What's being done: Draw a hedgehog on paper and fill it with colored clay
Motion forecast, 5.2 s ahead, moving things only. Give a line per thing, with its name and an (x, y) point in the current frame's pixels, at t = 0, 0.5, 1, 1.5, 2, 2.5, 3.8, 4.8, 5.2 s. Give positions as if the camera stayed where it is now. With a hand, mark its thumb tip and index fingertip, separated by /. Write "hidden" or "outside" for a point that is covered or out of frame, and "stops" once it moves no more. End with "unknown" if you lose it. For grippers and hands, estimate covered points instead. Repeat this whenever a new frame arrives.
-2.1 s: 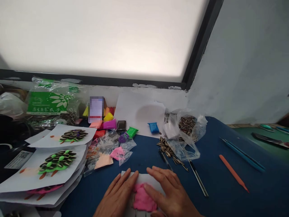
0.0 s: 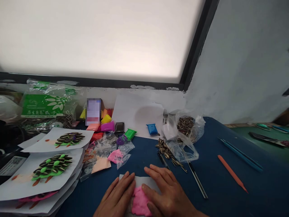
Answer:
left hand: (137, 210)/(137, 182) outside/(137, 181) (137, 212)/(137, 182) outside/(137, 180) (136, 215)/(136, 183) (134, 212)/(135, 183) unknown
right hand: (146, 200)/(142, 187) (151, 203)/(147, 191) (148, 194)/(143, 186) (143, 202)/(138, 187) (140, 213)/(138, 192) outside/(134, 197) outside/(138, 188) (135, 211)/(134, 190) (136, 211)/(135, 192)

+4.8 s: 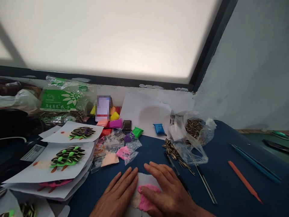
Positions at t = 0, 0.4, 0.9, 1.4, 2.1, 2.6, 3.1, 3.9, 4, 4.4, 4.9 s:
left hand: (135, 204)/(140, 178) (134, 201)/(140, 178) (137, 211)/(140, 178) outside/(140, 178) (136, 216)/(142, 184) (138, 215)/(142, 184) (138, 213)/(142, 184) (138, 214)/(142, 185) (137, 214)/(142, 184) (137, 216)/(142, 185) (135, 213)/(142, 185)
right hand: (143, 209)/(141, 187) (143, 208)/(143, 190) (143, 212)/(140, 185) (142, 210)/(139, 188) (146, 205)/(144, 191) (147, 205)/(143, 194) (147, 216)/(143, 208) (145, 216)/(141, 205) (145, 216)/(141, 205) outside/(140, 209) outside/(144, 213)

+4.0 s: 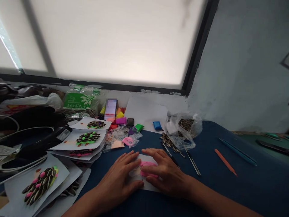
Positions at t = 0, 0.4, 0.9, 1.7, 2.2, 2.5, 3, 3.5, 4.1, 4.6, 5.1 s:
right hand: (145, 178)/(141, 173) (145, 180)/(141, 175) (147, 181)/(144, 176) (147, 184)/(142, 175) (148, 182)/(148, 176) (146, 188)/(143, 177) (147, 184)/(145, 170) (145, 184)/(142, 165) (145, 186)/(141, 167) (146, 181)/(142, 161) (145, 180)/(143, 164)

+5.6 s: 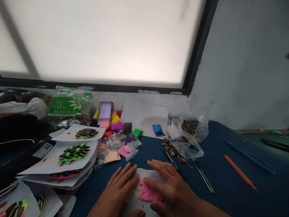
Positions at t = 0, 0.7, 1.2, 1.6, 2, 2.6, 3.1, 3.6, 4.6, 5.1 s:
right hand: (148, 205)/(144, 181) (151, 204)/(148, 189) (150, 205)/(149, 195) (152, 211)/(149, 196) outside/(143, 198) outside/(144, 198) outside/(142, 197) (151, 213)/(151, 200) outside/(145, 197) (150, 207)/(149, 191)

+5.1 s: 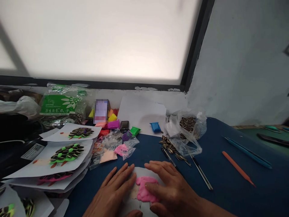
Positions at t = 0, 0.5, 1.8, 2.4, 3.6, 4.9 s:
right hand: (148, 206)/(146, 190) (147, 205)/(144, 184) (145, 209)/(140, 184) (144, 214)/(140, 185) (144, 193)/(140, 178) (144, 195)/(140, 179)

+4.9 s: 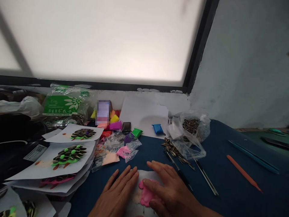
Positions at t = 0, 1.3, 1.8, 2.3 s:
right hand: (148, 201)/(143, 183) (154, 201)/(152, 189) (152, 203)/(149, 180) (153, 204)/(153, 185)

